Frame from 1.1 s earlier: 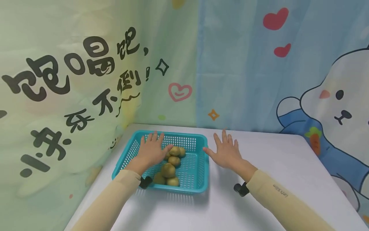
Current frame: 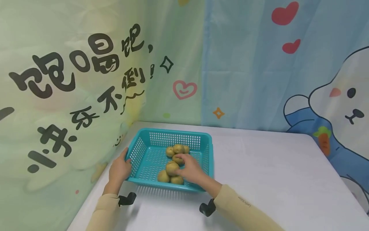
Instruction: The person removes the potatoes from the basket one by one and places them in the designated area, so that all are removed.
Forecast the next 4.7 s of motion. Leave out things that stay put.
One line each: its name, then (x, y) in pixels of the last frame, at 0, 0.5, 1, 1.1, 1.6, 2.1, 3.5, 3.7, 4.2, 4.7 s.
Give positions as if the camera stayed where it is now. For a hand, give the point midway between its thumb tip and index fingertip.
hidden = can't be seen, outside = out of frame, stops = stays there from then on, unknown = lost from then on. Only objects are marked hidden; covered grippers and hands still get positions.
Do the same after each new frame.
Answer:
yellow-brown potato: (172, 168) (172, 169) (174, 166) (178, 164) (204, 152) (225, 155) (224, 161) stops
right hand: (179, 161) (174, 166) (178, 164) (179, 161) (205, 151) (226, 152) (227, 158) (229, 159) (237, 152) (206, 146)

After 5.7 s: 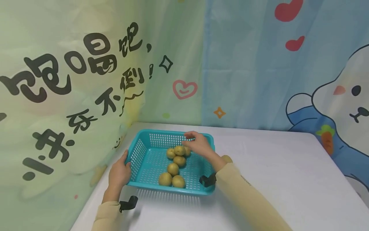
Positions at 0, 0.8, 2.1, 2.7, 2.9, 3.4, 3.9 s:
yellow-brown potato: (179, 150) (179, 150) (182, 143) (201, 146) (211, 148) (226, 159) (243, 170)
right hand: (188, 139) (183, 145) (184, 142) (202, 145) (213, 146) (227, 157) (245, 166)

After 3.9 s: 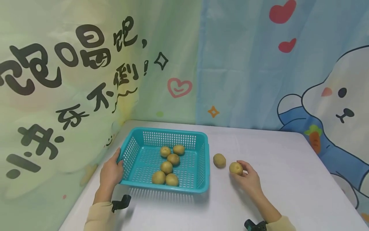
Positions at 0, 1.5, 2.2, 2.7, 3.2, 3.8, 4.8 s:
right hand: (237, 165) (241, 162) (229, 157) (199, 160) (177, 167) (175, 177) (177, 181)

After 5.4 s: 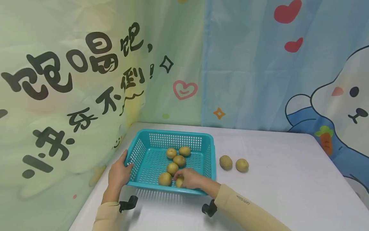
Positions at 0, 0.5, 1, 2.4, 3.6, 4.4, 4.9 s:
yellow-brown potato: (180, 182) (181, 178) (183, 170) (238, 177) (258, 171) (260, 168) (260, 168)
right hand: (184, 182) (184, 177) (184, 170) (238, 173) (260, 168) (260, 165) (267, 165)

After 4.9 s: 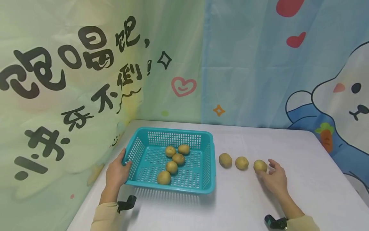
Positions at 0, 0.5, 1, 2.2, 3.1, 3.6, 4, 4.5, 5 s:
yellow-brown potato: (172, 167) (172, 167) (172, 167) (172, 167) (171, 167) (174, 171) (177, 172) (176, 173) (178, 175)
right hand: (267, 163) (254, 154) (224, 154) (177, 166) (174, 166) (179, 169) (181, 169) (178, 170) (180, 173)

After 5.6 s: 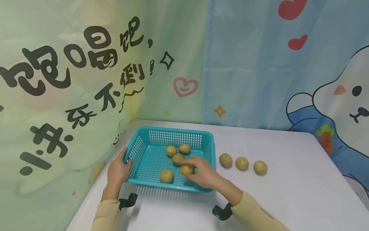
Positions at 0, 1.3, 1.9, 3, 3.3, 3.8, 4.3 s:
yellow-brown potato: (187, 169) (228, 175) (227, 179) (226, 175) stops
right hand: (187, 168) (228, 172) (229, 174) (229, 171) (231, 172) (235, 167) (202, 169)

